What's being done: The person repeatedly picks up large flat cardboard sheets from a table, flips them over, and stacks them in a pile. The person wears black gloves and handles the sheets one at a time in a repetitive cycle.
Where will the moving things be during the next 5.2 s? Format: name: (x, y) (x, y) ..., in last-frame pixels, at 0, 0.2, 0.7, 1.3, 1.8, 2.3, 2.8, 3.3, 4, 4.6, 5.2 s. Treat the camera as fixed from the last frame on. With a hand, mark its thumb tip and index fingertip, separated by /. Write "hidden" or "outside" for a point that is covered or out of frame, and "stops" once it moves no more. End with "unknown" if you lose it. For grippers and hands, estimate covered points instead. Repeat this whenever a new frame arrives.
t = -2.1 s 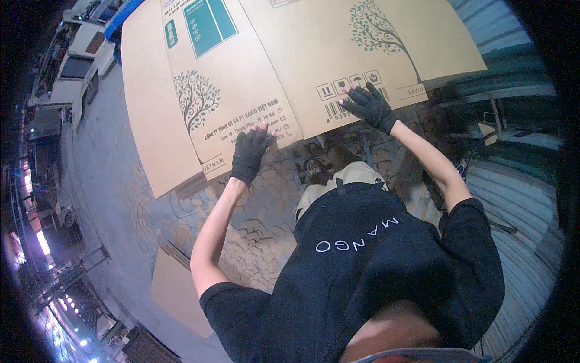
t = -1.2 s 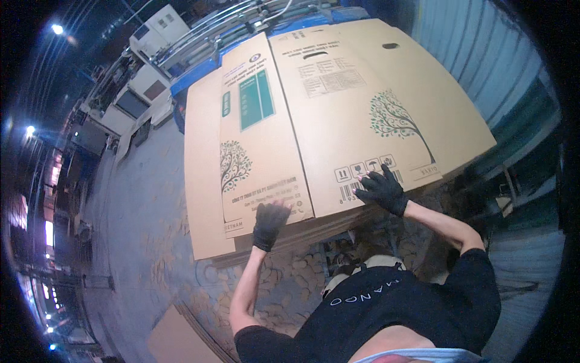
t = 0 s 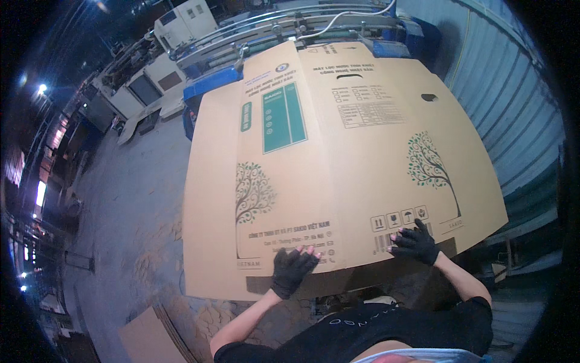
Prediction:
printed cardboard box sheet: (326, 145) (342, 148) (345, 173) (350, 212) (343, 235) (337, 268) (340, 252) (346, 284) (346, 284) hidden hidden
printed cardboard box sheet: (462, 163) (462, 163) (462, 163) (462, 163) (462, 163) (462, 163) (462, 163) (462, 163) (462, 163) (462, 163) outside
left hand: (304, 265)/(316, 254) (294, 260)/(305, 250) (298, 251)/(309, 244) (294, 249)/(306, 242) (294, 245)/(305, 237) (288, 291)/(287, 284) (294, 320)/(294, 316) (286, 354)/(278, 351) outside outside outside
right hand: (400, 247)/(388, 250) (396, 249)/(385, 248) (390, 234)/(387, 232) (348, 259)/(339, 252) (332, 257)/(327, 247) (332, 254)/(328, 250) (324, 244)/(324, 227) (315, 334)/(318, 327) outside outside unknown

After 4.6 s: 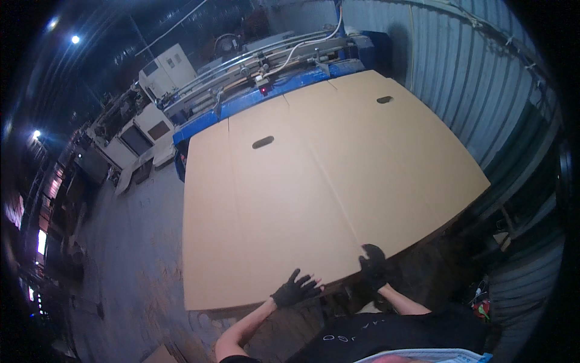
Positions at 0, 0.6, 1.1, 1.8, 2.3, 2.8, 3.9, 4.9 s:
printed cardboard box sheet: (322, 172) (320, 187) (314, 202) (311, 183) (307, 180) (308, 191) (305, 196) (315, 186)
left hand: (309, 291)/(321, 283) (274, 300)/(288, 293) (322, 292)/(324, 280) (283, 153)/(291, 156) (287, 145)/(298, 142) (325, 240)/(332, 240) (224, 298)/(204, 294) (297, 275)/(309, 262)
right hand: (362, 259)/(365, 246) (492, 183)/(488, 179) (399, 260)/(390, 247) (410, 186)/(411, 178) (405, 182)/(409, 177) (402, 181)/(405, 175) (363, 266)/(351, 259) (381, 248)/(371, 243)

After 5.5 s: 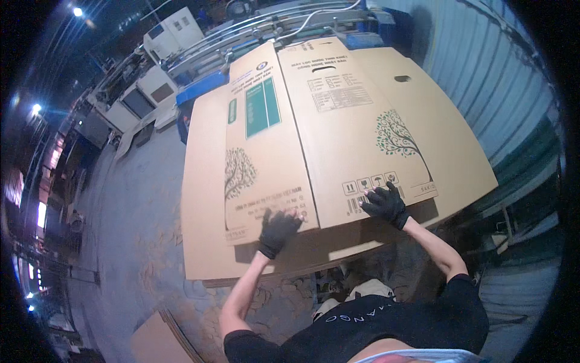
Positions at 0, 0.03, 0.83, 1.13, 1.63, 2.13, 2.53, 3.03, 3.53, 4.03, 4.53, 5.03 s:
printed cardboard box sheet: (308, 132) (309, 130) (307, 136) (310, 142) (313, 159) (317, 169) (323, 186) (323, 186) (323, 186) hidden hidden hidden
printed cardboard box sheet: (444, 141) (444, 141) (444, 141) (444, 141) (444, 141) (444, 141) (444, 141) (444, 141) (444, 141) outside outside outside
left hand: (288, 227)/(301, 217) (287, 225)/(299, 216) (284, 214)/(291, 207) (281, 219)/(293, 211) (279, 213)/(289, 205) (269, 219)/(262, 208) (287, 353)/(278, 343) outside outside outside outside outside
right hand: (370, 206)/(364, 203) (370, 206)/(363, 204) (360, 213)/(352, 204) (361, 228)/(357, 215) (374, 265)/(386, 252) (371, 292)/(385, 281) (370, 311)/(385, 303) outside outside unknown

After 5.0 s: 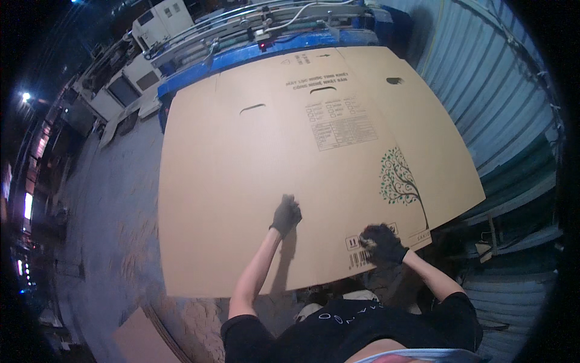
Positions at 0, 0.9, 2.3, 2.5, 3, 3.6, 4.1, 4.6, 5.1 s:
printed cardboard box sheet: (295, 159) (293, 136) (273, 229) (297, 218) (314, 191) (316, 210) (322, 223) (292, 198) (320, 233)
left hand: (286, 195)/(293, 196) (276, 121)/(291, 123) (145, 296)/(143, 289) (203, 295)/(192, 285) (282, 280)/(293, 268) (274, 277)/(287, 262) (277, 262)/(285, 251) (289, 264)/(300, 255) (284, 260)/(294, 252)
right hand: (369, 251)/(362, 239) (402, 170)/(406, 165) (352, 275)/(342, 272) (347, 274)/(336, 269) (365, 263)/(355, 258) (375, 258)/(364, 252) (372, 245)/(362, 241) (376, 247)/(367, 246) (376, 245)/(370, 244)

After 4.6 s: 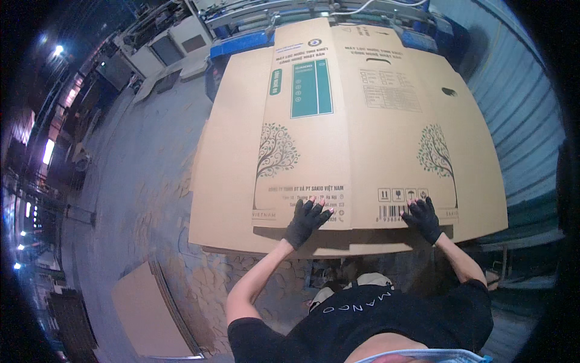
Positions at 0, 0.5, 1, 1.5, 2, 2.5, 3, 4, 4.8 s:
printed cardboard box sheet: (344, 123) (377, 155) (383, 186) (371, 247) (357, 275) (349, 274) (370, 327) (370, 327) hidden
printed cardboard box sheet: (471, 154) (471, 154) (471, 154) (471, 154) (471, 154) (471, 154) (471, 154) (471, 154) outside
left hand: (315, 217)/(330, 208) (311, 210)/(325, 202) (311, 207)/(322, 201) (302, 204)/(317, 197) (302, 270)/(304, 262) (295, 301)/(297, 296) (291, 320)/(291, 315) outside outside
right hand: (410, 218)/(402, 213) (411, 215)/(406, 211) (407, 208)/(403, 204) (339, 222)/(335, 211) (338, 211)/(337, 204) (335, 200)/(336, 193) (307, 319)/(315, 309) outside unknown

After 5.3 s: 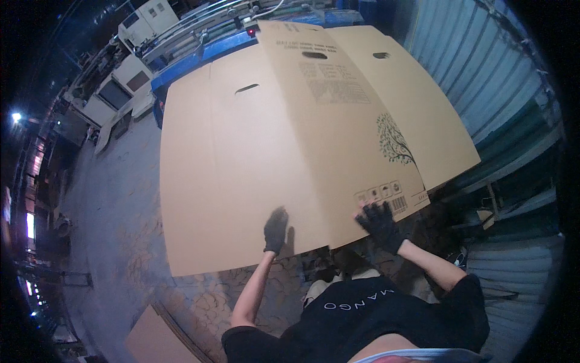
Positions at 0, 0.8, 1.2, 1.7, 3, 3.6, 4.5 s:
printed cardboard box sheet: (295, 145) (293, 123) (293, 122) (290, 128) (280, 150) (294, 129) (292, 125)
left hand: (287, 217)/(284, 210) (263, 92)/(272, 101) (272, 95)/(285, 93) (307, 206)/(307, 213) (196, 262)/(189, 254) (284, 240)/(305, 224) (278, 227)/(288, 215)
right hand: (367, 226)/(356, 212) (400, 146)/(403, 138) (396, 147)/(399, 140) (396, 142)/(400, 138) (343, 227)/(334, 223) (373, 212)/(364, 204) (362, 201)/(355, 198)

